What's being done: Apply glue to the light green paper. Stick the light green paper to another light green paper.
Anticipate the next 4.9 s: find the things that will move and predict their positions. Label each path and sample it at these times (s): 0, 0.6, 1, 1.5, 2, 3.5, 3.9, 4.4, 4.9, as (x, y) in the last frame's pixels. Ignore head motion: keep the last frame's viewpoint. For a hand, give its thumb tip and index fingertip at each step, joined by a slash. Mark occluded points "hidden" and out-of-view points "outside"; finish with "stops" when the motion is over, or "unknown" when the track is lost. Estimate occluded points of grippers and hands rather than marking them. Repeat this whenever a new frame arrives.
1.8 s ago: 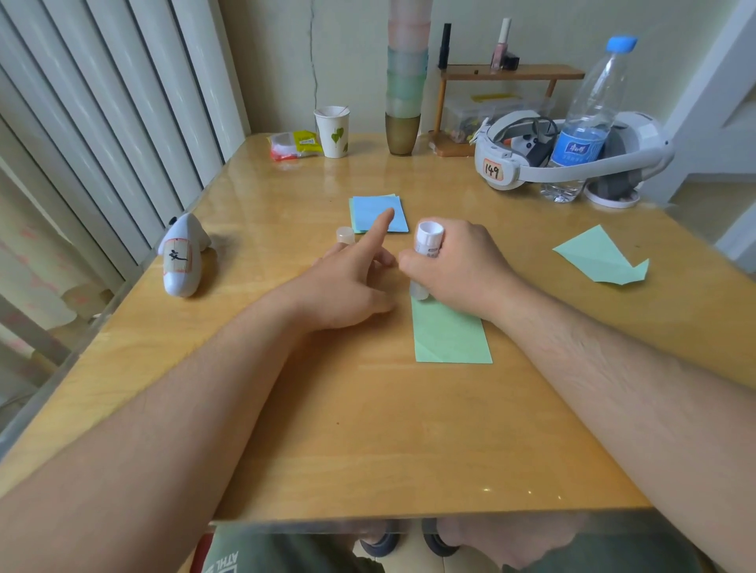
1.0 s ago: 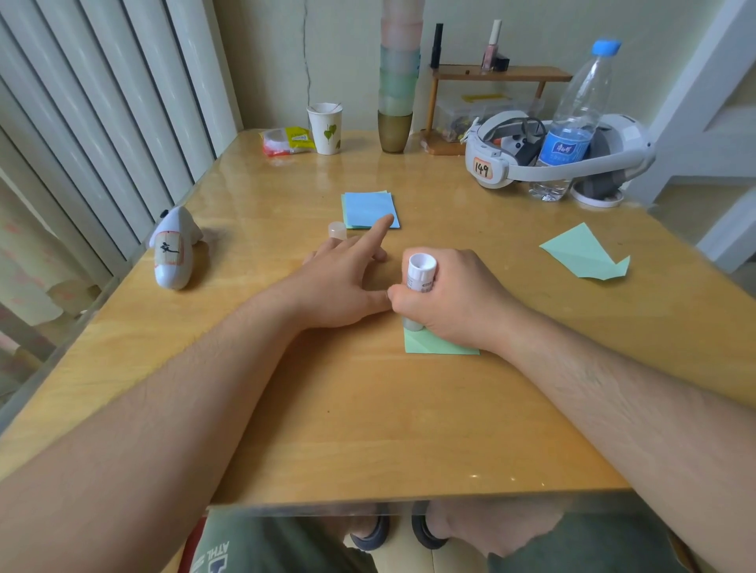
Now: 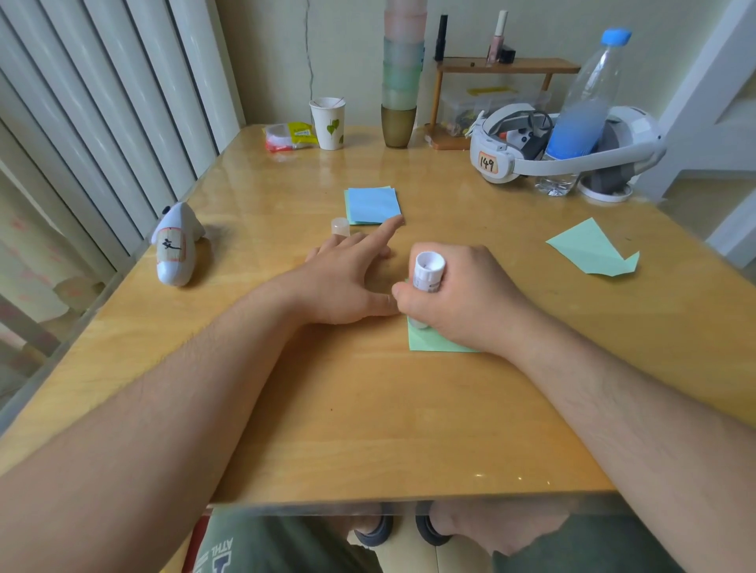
white glue stick: (425, 284) (423, 307) (435, 300) (477, 254) (468, 251) (420, 194) (402, 195) (305, 184) (307, 211)
left hand: (402, 299)/(402, 215) (397, 302)/(403, 215) (403, 300)/(401, 213) (405, 301)/(401, 212) (405, 286)/(401, 211) (396, 203)/(412, 207) (408, 207)/(419, 206) (315, 187)/(310, 200) (324, 226)/(311, 222)
right hand: (399, 285)/(434, 289) (393, 311)/(429, 312) (408, 301)/(446, 303) (451, 240)/(474, 261) (452, 246)/(473, 253) (424, 185)/(428, 195) (401, 211)/(408, 200) (414, 243)/(412, 228) (414, 247)/(412, 238)

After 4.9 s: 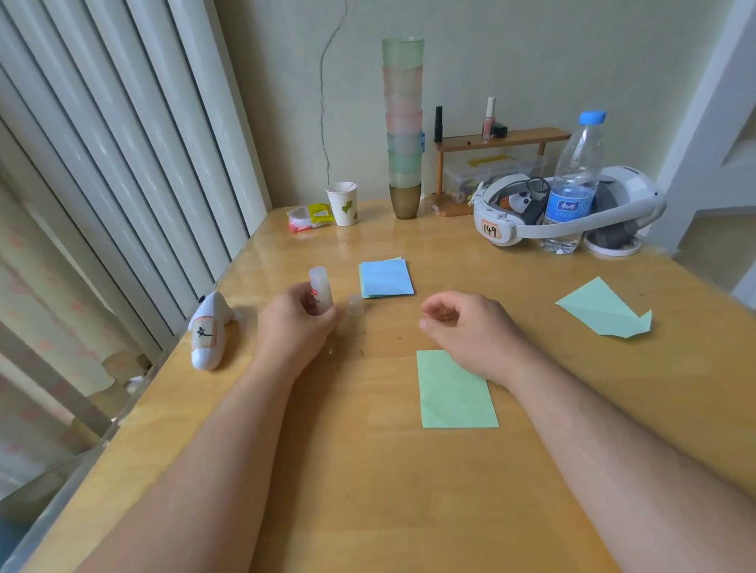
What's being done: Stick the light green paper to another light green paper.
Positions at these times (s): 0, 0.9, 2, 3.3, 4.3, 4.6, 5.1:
creased light green paper: (604, 310) (599, 307) (458, 311) (447, 337) (455, 361) (451, 369) (454, 374)
left hand: (338, 305)/(326, 302) (443, 332)/(468, 314) (450, 324)/(442, 331) (421, 299)/(421, 317) (445, 385)/(445, 370) (437, 402)/(439, 374) (439, 406)/(444, 375)
right hand: (422, 320)/(421, 310) (635, 336)/(607, 329) (469, 281)/(467, 285) (441, 327)/(453, 288) (470, 401)/(454, 357) (468, 406)/(444, 350) (469, 415)/(446, 357)

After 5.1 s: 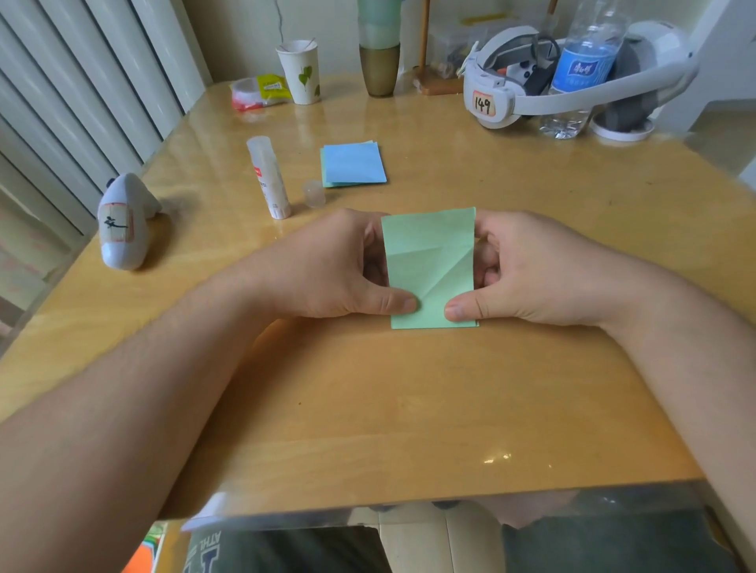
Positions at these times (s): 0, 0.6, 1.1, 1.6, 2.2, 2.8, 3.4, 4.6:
left hand: (412, 305)/(419, 270) (418, 312)/(422, 268) (420, 315)/(417, 263) (421, 315)/(413, 266) (418, 320)/(421, 263) (428, 316)/(426, 262) (426, 321)/(431, 255) (423, 318)/(415, 269)
right hand: (445, 314)/(422, 247) (441, 318)/(420, 249) (443, 320)/(417, 247) (442, 320)/(419, 249) (444, 320)/(423, 258) (445, 320)/(432, 262) (432, 320)/(424, 264) (428, 318)/(428, 262)

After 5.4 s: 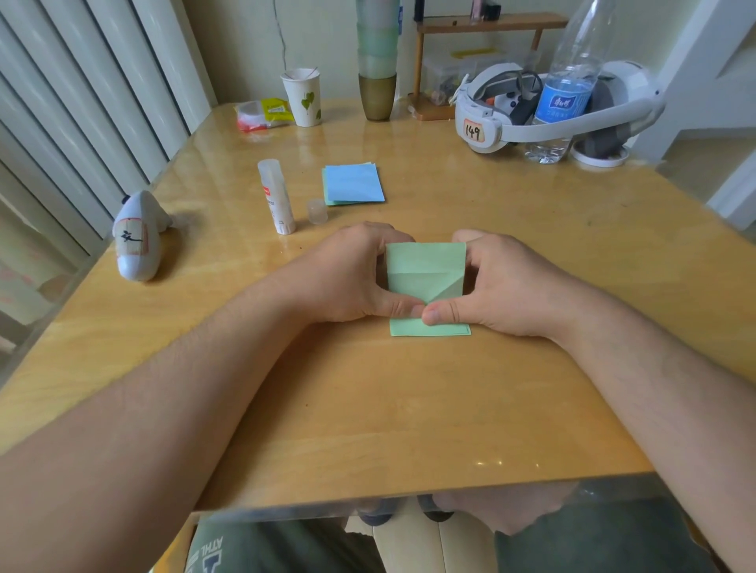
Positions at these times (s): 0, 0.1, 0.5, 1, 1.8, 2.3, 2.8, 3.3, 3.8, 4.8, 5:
left hand: (430, 312)/(413, 281) (425, 311)/(411, 279) (420, 309)/(409, 277) (421, 311)/(413, 282) (426, 308)/(410, 276) (410, 296)/(411, 271) (422, 296)/(419, 270) (405, 289)/(408, 272) (416, 288)/(418, 272) (405, 274)/(403, 261) (409, 272)/(405, 261)
right hand: (420, 316)/(433, 290) (420, 316)/(430, 295) (423, 316)/(432, 282) (421, 309)/(424, 276) (412, 311)/(430, 285) (418, 305)/(428, 285) (413, 299)/(431, 279) (428, 291)/(452, 281) (422, 290)/(448, 277) (431, 272)/(437, 269) (424, 273)/(440, 268)

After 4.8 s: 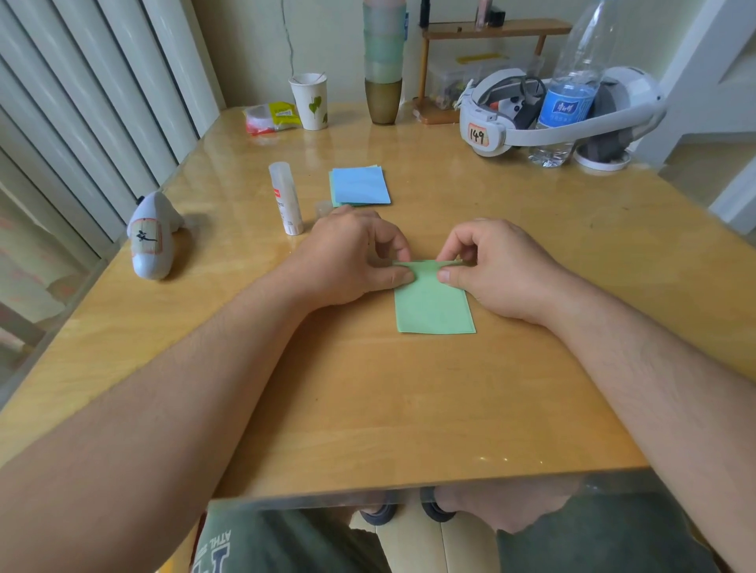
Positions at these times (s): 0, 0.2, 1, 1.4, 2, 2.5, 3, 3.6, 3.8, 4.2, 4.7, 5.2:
left hand: (411, 274)/(409, 262) (414, 272)/(411, 261) (412, 267)/(411, 260) (411, 264)/(411, 257) (417, 262)/(416, 259) (423, 263)/(418, 259) (425, 259)/(417, 255) (419, 251)/(412, 250) (413, 252)/(408, 248) (396, 247)/(403, 247) (410, 282)/(414, 261) (409, 330)/(428, 271)
right hand: (436, 273)/(442, 270) (429, 274)/(445, 269) (434, 268)/(449, 264) (431, 263)/(445, 262) (418, 263)/(439, 258) (426, 259)/(439, 256) (421, 258)/(436, 256) (419, 251)/(441, 249) (430, 250)/(447, 251) (452, 238)/(465, 239) (447, 285)/(460, 271) (456, 333)/(459, 296)

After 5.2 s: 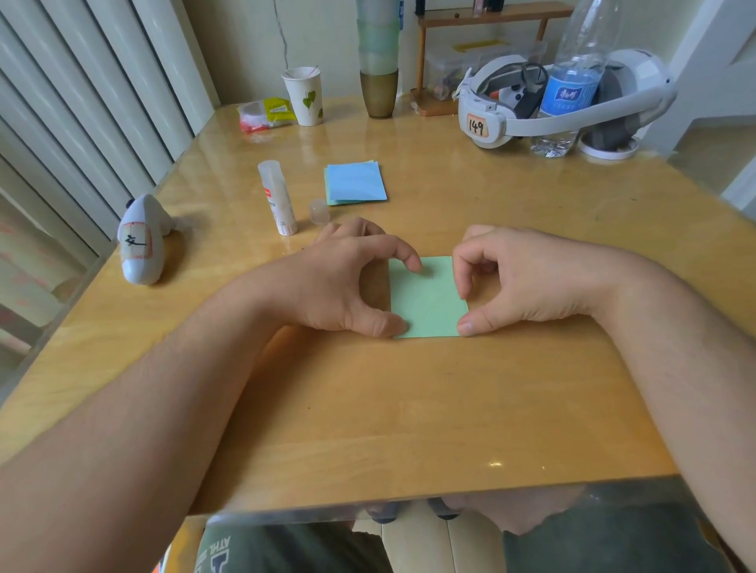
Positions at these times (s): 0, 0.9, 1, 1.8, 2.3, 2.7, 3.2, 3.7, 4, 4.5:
flat light green paper: hidden hidden hidden hidden hidden (436, 297) (435, 300) (420, 205) (410, 144) (458, 181)
creased light green paper: (428, 297) (431, 297) (430, 297) (430, 297) (433, 297) (435, 296) (435, 287) (420, 205) (409, 142) (458, 182)
left hand: (404, 333)/(425, 271) (400, 258)/(402, 234) (395, 256)/(404, 236) (400, 351)/(420, 293) (410, 341)/(415, 311) (406, 322)/(409, 313) (409, 287)/(406, 290) (370, 180)/(375, 197) (373, 159)/(377, 165) (423, 224)/(401, 222)
right hand: (455, 335)/(458, 296) (442, 250)/(464, 245) (439, 255)/(460, 248) (443, 232)/(466, 240) (446, 231)/(468, 242) (445, 232)/(466, 242) (444, 233)/(463, 242) (475, 157)/(460, 206) (498, 141)/(452, 224) (466, 188)/(460, 185)

